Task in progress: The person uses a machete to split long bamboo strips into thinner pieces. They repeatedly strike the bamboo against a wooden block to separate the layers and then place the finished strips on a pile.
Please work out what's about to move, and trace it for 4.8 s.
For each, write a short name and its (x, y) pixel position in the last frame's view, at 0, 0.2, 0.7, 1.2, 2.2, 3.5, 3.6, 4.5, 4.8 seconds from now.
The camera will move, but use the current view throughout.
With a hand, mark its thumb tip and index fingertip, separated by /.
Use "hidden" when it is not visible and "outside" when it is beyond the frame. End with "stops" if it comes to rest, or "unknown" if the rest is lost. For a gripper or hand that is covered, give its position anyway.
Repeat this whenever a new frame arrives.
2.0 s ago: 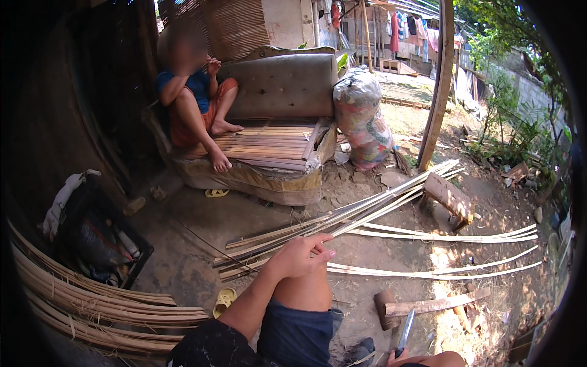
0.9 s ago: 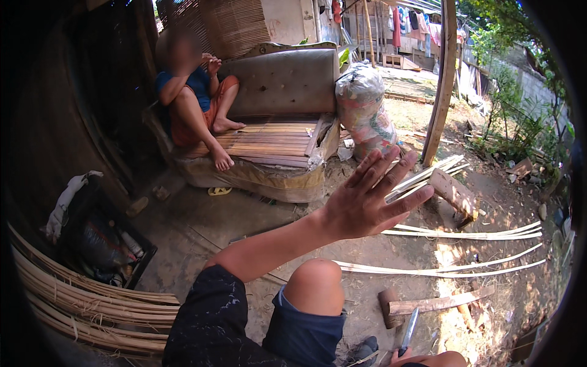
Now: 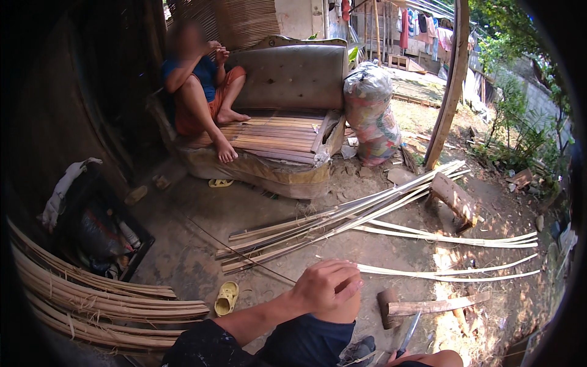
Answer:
machete with black handle: (408, 336) (408, 337) (401, 336) (396, 339) (413, 313) (402, 337) (399, 335) (383, 318) (388, 317)
long pale bamboo strip: (437, 277) (437, 277) (437, 277) (437, 274) (446, 312) (446, 308) (439, 308) stops
left hand: (358, 283)/(357, 270) (365, 274)/(365, 266) (399, 244)/(399, 237) (391, 270)/(392, 265) (436, 314)/(432, 315) (419, 307)/(419, 308) (405, 284)/(404, 284) (348, 296)/(338, 298) (334, 294)/(323, 297)
right hand: (393, 344)/(405, 341) (394, 349)/(405, 347) (391, 351)/(399, 350) (388, 353)/(396, 353) (400, 338)/(397, 339) (398, 343)/(393, 345) (392, 341)/(388, 344) (389, 336)/(397, 330) (412, 337)/(418, 334)

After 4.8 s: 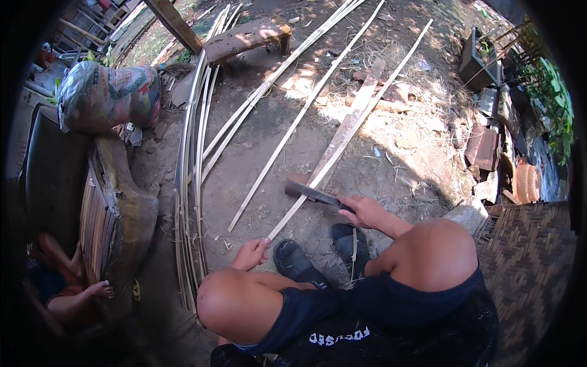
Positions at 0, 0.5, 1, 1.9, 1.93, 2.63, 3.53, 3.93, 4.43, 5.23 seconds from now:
machete with black handle: (323, 197) (360, 158) (364, 155) (400, 135) (396, 136) (369, 149) (345, 172) (345, 173) (329, 195) (320, 203)
long pale bamboo strip: (349, 137) (339, 150) (342, 153) (337, 148) (340, 147) (311, 191) (308, 199) (304, 205) (298, 211) (286, 221)
left hand: (265, 245)/(265, 254) (253, 255)/(254, 262) (257, 255)/(258, 263) (269, 248)/(267, 253) (268, 249)/(268, 256) (260, 262)/(263, 273) (277, 247)/(278, 256) (274, 246)/(277, 255) (276, 241)/(279, 250) (281, 238)/(275, 232)
right hand: (365, 181)/(366, 171) (369, 181)/(371, 172) (370, 176)/(373, 166) (391, 156)/(394, 153) (390, 155)/(392, 151) (374, 170)/(378, 162) (358, 194)/(358, 182) (358, 195)/(359, 184) (355, 205)/(354, 192) (341, 216)/(341, 202)

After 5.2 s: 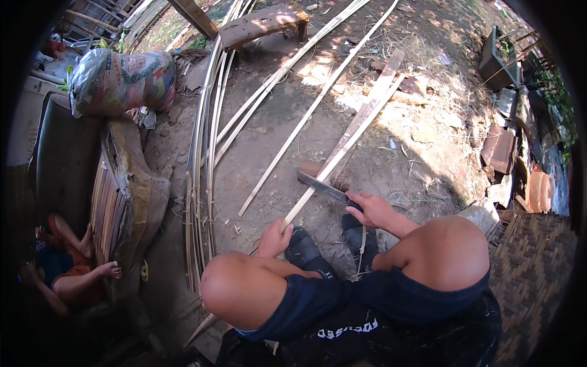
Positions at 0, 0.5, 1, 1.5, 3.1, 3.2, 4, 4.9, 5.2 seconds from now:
machete with black handle: (332, 193) (339, 182) (363, 158) (375, 151) (348, 184) (353, 176) (384, 144) (387, 158) (384, 161)
long pale bamboo strip: (297, 208) (298, 204) (288, 218) (283, 230) (279, 228) (277, 229) (280, 228) (203, 291) (208, 276)
left hand: (291, 225)/(286, 219) (294, 207)/(298, 221) (270, 240)/(271, 249) (277, 234)/(279, 242) (279, 226)/(279, 239) (278, 226)/(278, 239) (279, 227)/(278, 240) (231, 271)/(229, 270) (229, 262)/(223, 251)
right hand: (353, 207)/(353, 193) (357, 199)/(358, 184) (372, 185)/(374, 171) (383, 169)/(386, 161) (381, 176)/(384, 165) (382, 173)/(385, 163) (394, 167)/(396, 157) (390, 166)/(389, 166) (384, 173)/(383, 168)

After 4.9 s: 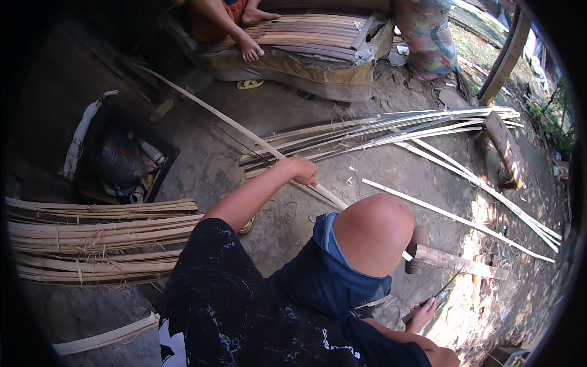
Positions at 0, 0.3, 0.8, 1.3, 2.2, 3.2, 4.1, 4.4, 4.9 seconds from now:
machete with black handle: (438, 294) (436, 292) (424, 288) (427, 282) (411, 259) (431, 264) (423, 258) (428, 257) (443, 258)
long pale bamboo strip: (278, 155) (316, 157) (372, 174) stops
long pale bamboo strip: (468, 223) (468, 223) (475, 226) (547, 177) (470, 273) stops
left hand: (314, 183)/(310, 179) (325, 180)/(330, 169) (380, 191)/(383, 183) (449, 146)/(446, 138) (461, 272)/(461, 265) (460, 272)/(461, 271) stops
right hand: (434, 299)/(431, 297) (428, 295)/(428, 293) (412, 294)/(420, 295) (409, 290)/(416, 291) (391, 293)/(389, 287) (406, 290)/(403, 286) (409, 290)/(405, 287) (413, 288)/(409, 286) (411, 286)/(408, 284)

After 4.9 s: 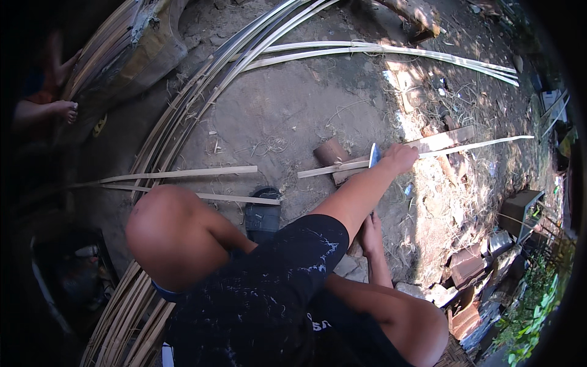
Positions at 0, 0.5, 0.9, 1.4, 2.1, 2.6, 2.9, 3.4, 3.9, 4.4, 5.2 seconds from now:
machete with black handle: (373, 161) (293, 202) (332, 178) (366, 198) (368, 198) (368, 194) (364, 192) (382, 182) (360, 173) (407, 181) (391, 184)
long pale bamboo strip: (423, 155) (421, 154) (423, 155) (408, 159) (418, 159) (414, 159) (417, 155) (414, 158) (403, 158) (391, 159) (375, 161)
left hand: (414, 157)/(411, 154) (410, 157)/(410, 156) (410, 158)/(410, 158) (286, 148)/(286, 144) (307, 167)/(304, 170) (316, 161)/(315, 158) (311, 163)/(305, 160) (291, 174)/(284, 184) (255, 177)/(249, 187) (241, 175)/(233, 184) (250, 176)/(241, 186)
right hand: (352, 214)/(348, 214) (330, 231)/(327, 231) (338, 223)/(335, 221) (358, 213)/(356, 215) (359, 213)/(360, 213) (359, 214)/(362, 214) (364, 219)/(377, 207) (365, 207)/(375, 199) (389, 201)/(397, 195) (395, 200)/(400, 197) (376, 206)/(383, 198)

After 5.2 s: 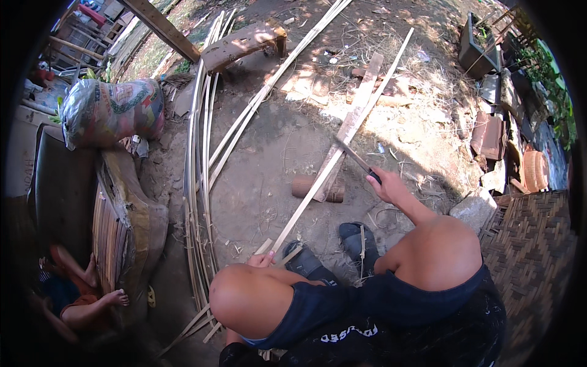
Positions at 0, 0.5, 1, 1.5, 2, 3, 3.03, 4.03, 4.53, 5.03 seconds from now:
machete with black handle: (359, 161) (340, 170) (370, 143) (347, 166) (352, 159) (329, 191) (333, 182) (343, 170) (405, 132) (328, 193)
long pale bamboo strip: (334, 160) (317, 178) (317, 187) (310, 191) (308, 193) (306, 201) (304, 206) (299, 216) (294, 220) (291, 221)
left hand: (271, 250)/(273, 261) (272, 253)/(276, 264) (273, 249)/(277, 257) (291, 229)/(284, 231) (290, 231)/(285, 232) (274, 250)/(279, 262) (271, 254)/(276, 265) (284, 235)/(286, 244) (269, 251)/(269, 261) (288, 227)/(284, 234)
right hand: (364, 186)/(365, 175) (360, 185)/(359, 172) (377, 165)/(380, 156) (363, 183)/(365, 173) (363, 182)/(365, 172) (354, 194)/(356, 183) (355, 196)/(356, 185) (362, 186)/(361, 173) (404, 146)/(409, 143) (348, 210)/(346, 195)

